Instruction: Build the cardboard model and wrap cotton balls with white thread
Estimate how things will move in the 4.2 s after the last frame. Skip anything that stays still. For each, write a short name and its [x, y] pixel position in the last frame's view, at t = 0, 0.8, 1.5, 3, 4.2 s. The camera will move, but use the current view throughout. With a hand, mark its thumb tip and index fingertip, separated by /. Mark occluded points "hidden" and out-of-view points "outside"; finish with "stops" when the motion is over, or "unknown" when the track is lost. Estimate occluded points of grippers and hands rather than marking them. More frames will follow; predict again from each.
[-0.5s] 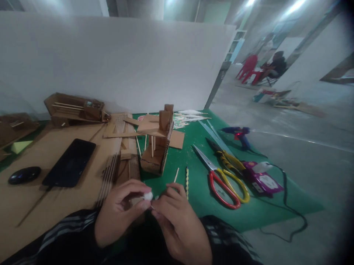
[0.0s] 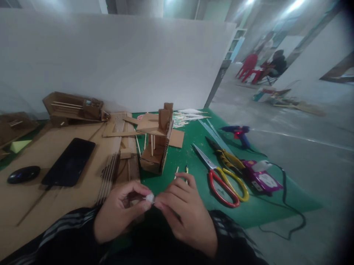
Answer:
white cotton ball: [150, 198] [152, 207] [152, 201] [154, 211] [153, 210]
left hand: [150, 202]/[149, 198] [151, 211]/[158, 199] [148, 201]/[154, 198] [152, 213]/[158, 203] [150, 210]/[158, 205]
right hand: [158, 200]/[155, 204] [156, 192]/[152, 197] [154, 189]/[154, 197] [158, 196]/[150, 197] [155, 197]/[153, 203]

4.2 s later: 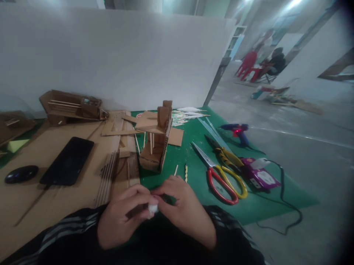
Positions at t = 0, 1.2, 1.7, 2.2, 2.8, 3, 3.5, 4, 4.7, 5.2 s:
white cotton ball: [153, 208] [152, 205] [154, 207] [152, 201] [148, 195] [150, 198] [152, 201] [154, 203] [149, 199] [148, 197]
left hand: [149, 208]/[158, 203] [152, 209]/[150, 208] [153, 211]/[153, 203] [152, 204]/[157, 196] [148, 198]/[144, 189] [152, 202]/[148, 199] [154, 204]/[153, 203] [153, 207]/[149, 207] [150, 204]/[152, 195] [149, 201]/[146, 196]
right hand: [154, 195]/[152, 201] [158, 210]/[158, 218] [157, 196]/[152, 199] [155, 194]/[150, 199] [155, 204]/[155, 210] [157, 205]/[156, 212] [160, 199]/[155, 205] [159, 193]/[154, 198] [152, 199]/[150, 207] [160, 205]/[156, 211]

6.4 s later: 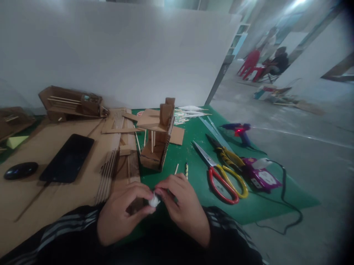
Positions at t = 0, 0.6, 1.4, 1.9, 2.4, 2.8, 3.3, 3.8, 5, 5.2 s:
white cotton ball: [154, 201] [149, 193] [153, 198] [153, 205] [151, 200] [149, 194] [152, 199] [154, 202] [153, 195] [153, 199]
left hand: [153, 205]/[153, 198] [148, 198]/[151, 188] [152, 203]/[157, 198] [151, 210]/[150, 202] [152, 206]/[158, 194] [151, 200]/[153, 190] [154, 203]/[159, 195] [152, 205]/[154, 202] [150, 197]/[157, 191] [150, 200]/[156, 201]
right hand: [159, 188]/[156, 193] [154, 194]/[153, 200] [162, 205]/[158, 212] [159, 194]/[155, 198] [157, 192]/[151, 196] [154, 204]/[153, 211] [158, 204]/[157, 212] [158, 190]/[154, 195] [160, 203]/[158, 212] [162, 200]/[158, 208]

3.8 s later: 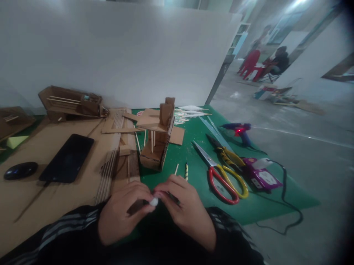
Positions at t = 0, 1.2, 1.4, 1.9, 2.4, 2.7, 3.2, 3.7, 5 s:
white cotton ball: [154, 202] [153, 195] [152, 200] [154, 199] [154, 198] [154, 199] [153, 197] [149, 189] [153, 200]
left hand: [152, 205]/[154, 202] [150, 197]/[157, 192] [150, 200]/[156, 201] [151, 201]/[150, 196] [153, 201]/[150, 197] [152, 201]/[152, 198] [151, 200]/[159, 192] [146, 190]/[149, 182] [151, 202]/[161, 196]
right hand: [158, 190]/[154, 195] [160, 203]/[158, 212] [162, 200]/[158, 208] [158, 193]/[155, 197] [157, 193]/[155, 197] [158, 188]/[157, 194] [157, 188]/[153, 194] [151, 202]/[150, 207] [160, 189]/[155, 194]

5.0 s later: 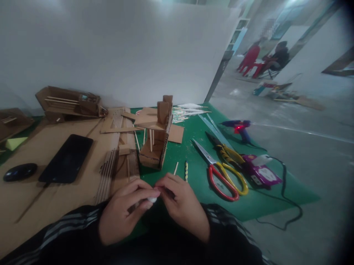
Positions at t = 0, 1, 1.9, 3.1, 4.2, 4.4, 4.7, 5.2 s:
white cotton ball: [153, 199] [150, 188] [155, 200] [149, 187] hidden hidden [152, 193] [150, 190]
left hand: [150, 201]/[161, 195] [148, 189]/[153, 184] [151, 201]/[157, 194] [147, 187]/[148, 180] [152, 198]/[159, 199] [152, 198]/[159, 197] [151, 196]/[155, 192] [148, 193]/[149, 185]
right hand: [159, 187]/[154, 193] [152, 199]/[150, 204] [160, 187]/[156, 192] [153, 196]/[150, 201] [159, 185]/[154, 190] [159, 185]/[154, 189] [158, 185]/[153, 188] [152, 190]/[148, 194]

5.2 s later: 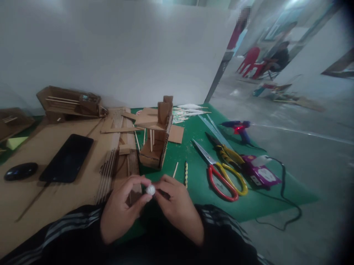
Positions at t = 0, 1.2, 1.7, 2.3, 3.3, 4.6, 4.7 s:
left hand: [148, 193]/[149, 185] [150, 198]/[149, 185] [149, 196]/[157, 192] [149, 195]/[155, 190] [149, 192]/[152, 190] [150, 196]/[156, 192] [149, 196]/[155, 191]
right hand: [152, 189]/[148, 194] [158, 188]/[153, 193] [159, 183]/[154, 187] [156, 187]/[151, 191] [159, 196]/[155, 204] [157, 188]/[153, 193] [157, 189]/[153, 194]

